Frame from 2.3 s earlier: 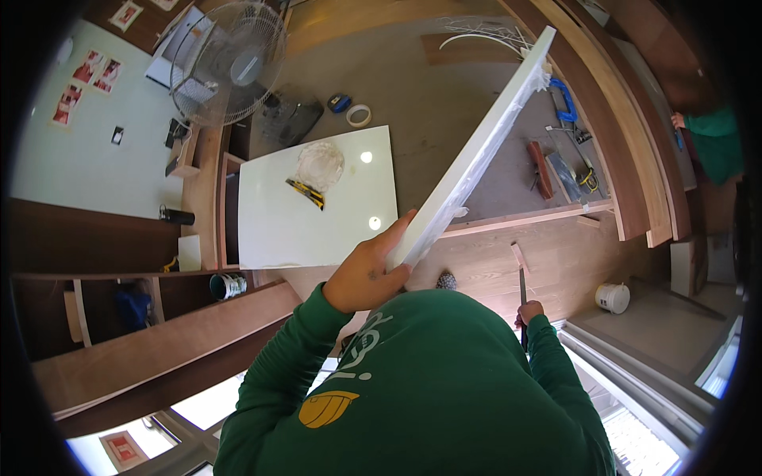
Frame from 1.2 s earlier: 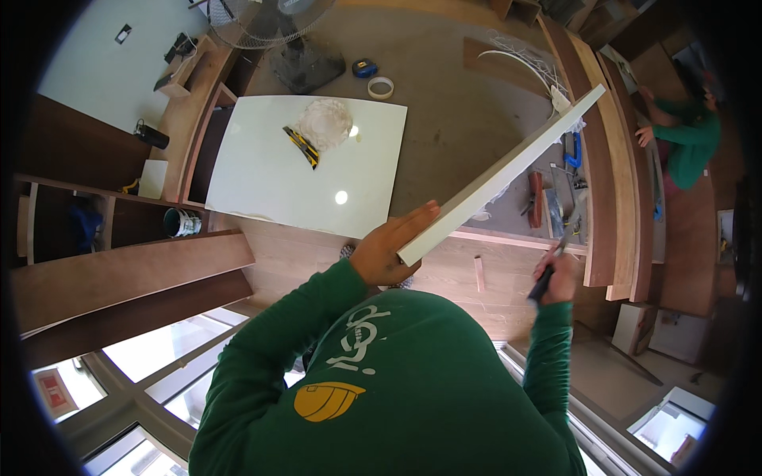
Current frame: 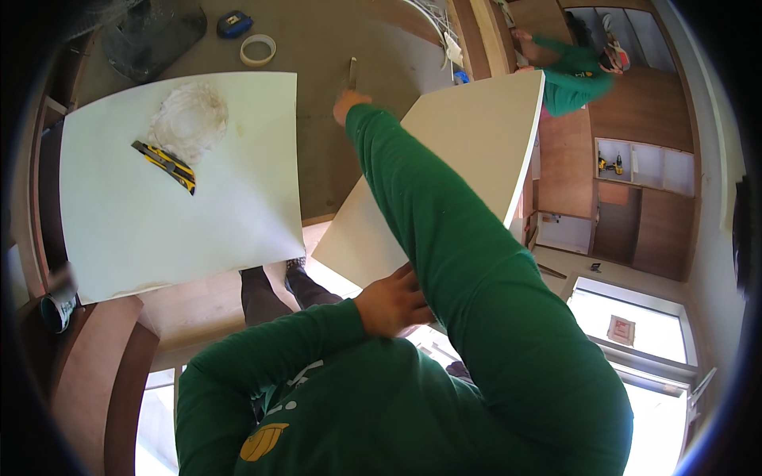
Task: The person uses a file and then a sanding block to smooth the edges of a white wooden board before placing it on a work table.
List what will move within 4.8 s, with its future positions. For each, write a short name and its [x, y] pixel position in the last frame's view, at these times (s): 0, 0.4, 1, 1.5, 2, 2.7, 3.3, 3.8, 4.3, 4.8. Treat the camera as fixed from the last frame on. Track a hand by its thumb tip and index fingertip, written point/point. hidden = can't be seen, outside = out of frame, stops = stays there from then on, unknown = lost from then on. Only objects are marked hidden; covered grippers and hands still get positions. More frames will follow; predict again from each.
white board with loose plastic film: [464, 155] [465, 166] [462, 142] [443, 131] [466, 137] [481, 109] [458, 94] [480, 97] [480, 97] [480, 104]
metal file with black handle: [352, 81] [339, 106] [339, 106] [339, 106] [339, 106] hidden hidden hidden hidden hidden
left hand: [416, 314]/[440, 310] [410, 307]/[452, 288] [375, 273]/[366, 209] [384, 305]/[360, 249] [391, 319]/[374, 277] [433, 266]/[416, 225] [453, 257]/[439, 222] [472, 214]/[475, 163] [481, 193]/[464, 156] [482, 197]/[470, 162]
right hand: [338, 117]/[338, 114] [338, 113]/[348, 112] [444, 239]/[439, 249] [520, 75]/[500, 63] [512, 30]/[492, 24] [515, 16]/[495, 9] [453, 114]/[441, 126] [427, 212]/[411, 226] [434, 166]/[429, 180] [427, 190]/[425, 192]

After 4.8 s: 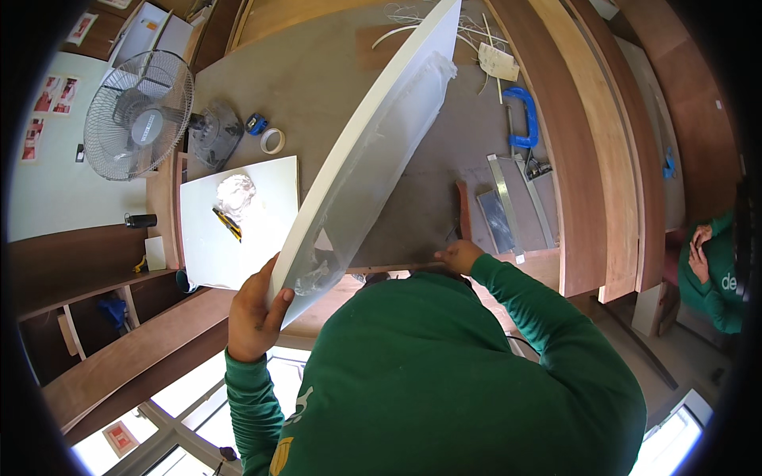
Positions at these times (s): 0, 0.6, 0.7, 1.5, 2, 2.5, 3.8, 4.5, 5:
white board with loose plastic film: [363, 167] [357, 168] [359, 166] [386, 124] [380, 114] [382, 118] [351, 165] [349, 161] [353, 155]
sandpaper-wrapped sanding block: [499, 63] [499, 63] [499, 63] [499, 63] [498, 61] [497, 50] [370, 59] [366, 57] [368, 48]
left hand: [290, 290]/[278, 255] [287, 289]/[274, 251] [288, 290]/[274, 251] [307, 236]/[289, 176] [298, 241]/[285, 201] [302, 246]/[294, 209] [303, 215]/[292, 177] stops
right hand: [440, 257]/[447, 258] [487, 232]/[506, 216] [488, 231]/[506, 216] [485, 119]/[500, 110] [478, 75]/[493, 71] [528, 67]/[522, 65] [399, 112]/[378, 71] [382, 113]/[368, 62] [382, 103]/[372, 46]

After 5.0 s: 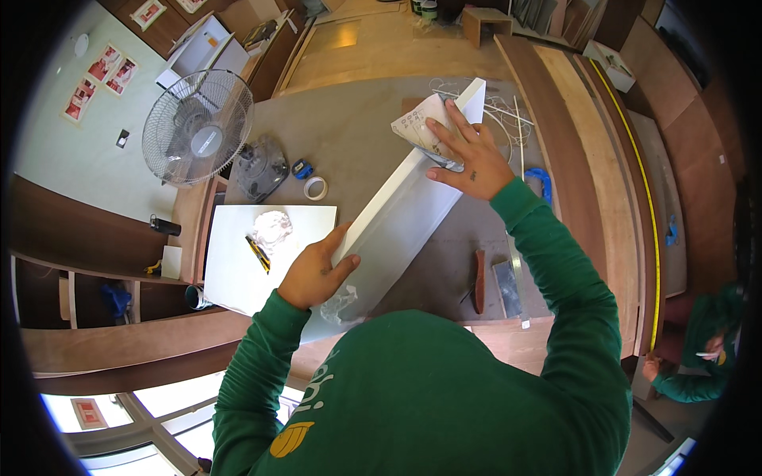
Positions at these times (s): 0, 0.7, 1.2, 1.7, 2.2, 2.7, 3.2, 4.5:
white board with loose plastic film: [402, 214] [399, 229] [401, 221] [415, 208] [420, 206] [424, 201] [423, 205] [411, 213]
sandpaper-wrapped sanding block: [431, 131] [393, 190] [412, 162] [482, 83] [478, 89] [509, 65] [491, 96] [409, 168]
left hand: [357, 258]/[349, 224] [349, 268]/[347, 217] [356, 270]/[352, 218] [357, 271]/[356, 217] [359, 276]/[356, 223] [367, 281]/[365, 227] stops
right hand: [431, 176]/[429, 126] [409, 216]/[391, 185] [429, 200]/[411, 167] [470, 118]/[466, 93] [471, 121]/[467, 97] [511, 76]/[512, 86] [486, 129]/[479, 103] [441, 190]/[433, 155]

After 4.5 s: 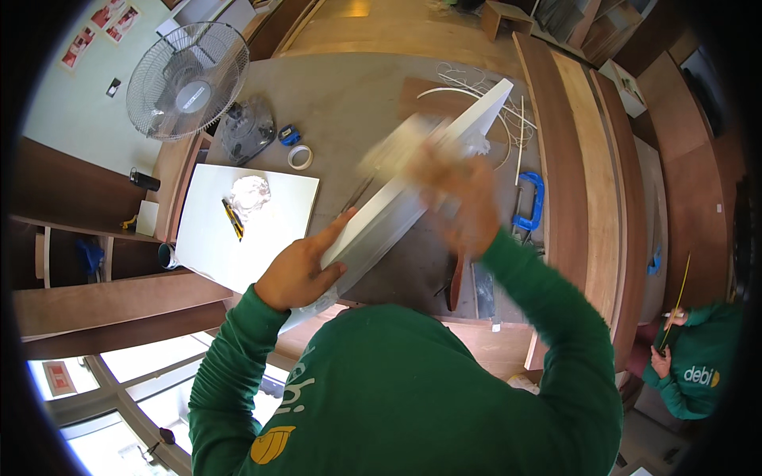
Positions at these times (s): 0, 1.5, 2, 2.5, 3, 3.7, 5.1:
white board with loose plastic film: [399, 202] [397, 209] [402, 194] [402, 194] [386, 213] [361, 235] [340, 246]
sandpaper-wrapped sanding block: [407, 155] [478, 87] [490, 78] [494, 77] [440, 125] [458, 116] [297, 270]
left hand: [339, 270]/[348, 210] [332, 261]/[343, 201] [327, 254]/[339, 193] [335, 259]/[339, 197] [335, 266]/[326, 244] [279, 343]/[274, 307] [289, 330]/[291, 293]
right hand: [436, 183]/[434, 144] [466, 117]/[483, 88] [477, 107]/[484, 80] [484, 99]/[498, 80] [438, 164]/[442, 126] [444, 145]/[460, 109] [308, 314]/[299, 282]

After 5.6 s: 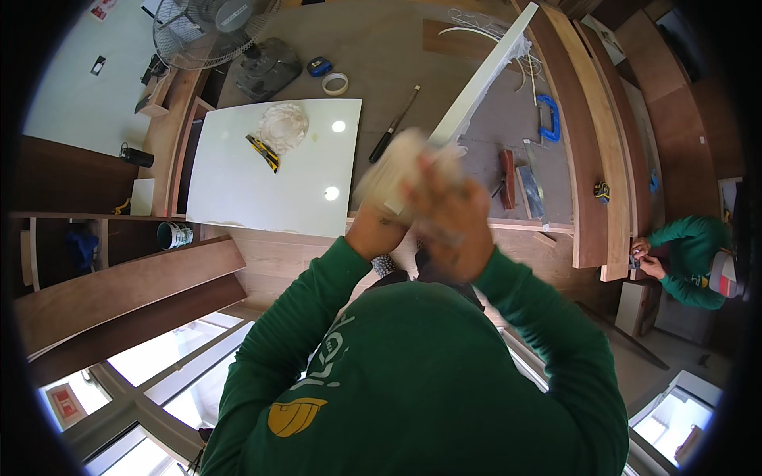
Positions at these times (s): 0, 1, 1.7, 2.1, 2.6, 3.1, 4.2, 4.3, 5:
white board with loose plastic film: [467, 107] [465, 98] [469, 99] [478, 95] [470, 107] [493, 89] [454, 101] [454, 102] [459, 106]
sandpaper-wrapped sanding block: [405, 173] [429, 126] [425, 130] [457, 96] [487, 69] [512, 42] [499, 33] [500, 33] [505, 37]
left hand: [407, 211]/[415, 163] [401, 203]/[406, 150] [406, 209]/[409, 160] [406, 210]/[405, 157] [413, 213]/[404, 158] [436, 190]/[452, 130] [376, 245]/[387, 189] [374, 248]/[385, 192] [406, 188]/[391, 164]
right hand: [431, 228]/[407, 186] [438, 187]/[424, 144] [440, 193]/[422, 143] [456, 142]/[452, 107] [482, 104]/[490, 68] [511, 62]/[518, 47] [495, 52]/[503, 33] [496, 52]/[505, 33] [504, 56]/[508, 37]

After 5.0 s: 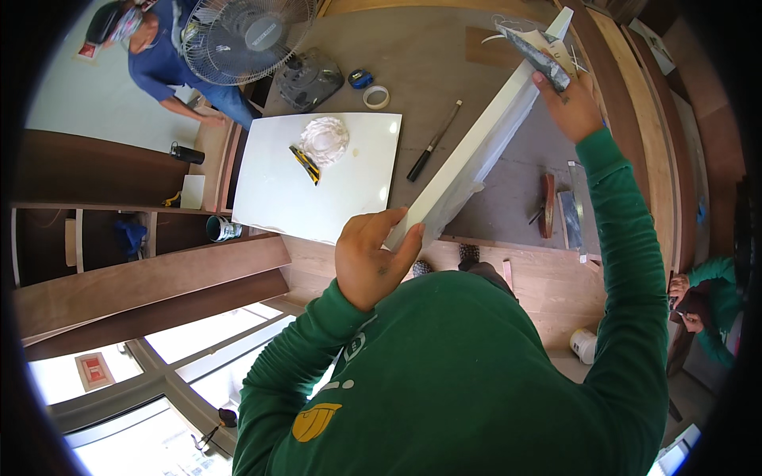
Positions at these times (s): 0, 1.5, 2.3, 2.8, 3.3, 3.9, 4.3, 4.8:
white board with loose plastic film: [476, 145] [485, 148] [523, 123] [532, 94] [523, 100] [532, 102] [537, 132] [479, 126]
sandpaper-wrapped sanding block: [538, 54] [404, 265] [459, 191] [482, 123] [521, 53] [575, 126] [575, 141] [575, 141]
left hand: [416, 231]/[402, 207] [422, 245]/[432, 196] [417, 259]/[429, 209] [446, 193]/[475, 150] [446, 201]/[480, 158] [469, 198]/[492, 139] [538, 107]/[551, 60] [556, 24]/[556, 2]
right hand: [536, 77]/[542, 53] [438, 250]/[413, 228] [478, 234]/[460, 183] [504, 147]/[490, 103] [540, 82]/[534, 49] [564, 133]/[580, 127] [582, 202]/[577, 217] [568, 262]/[571, 262]

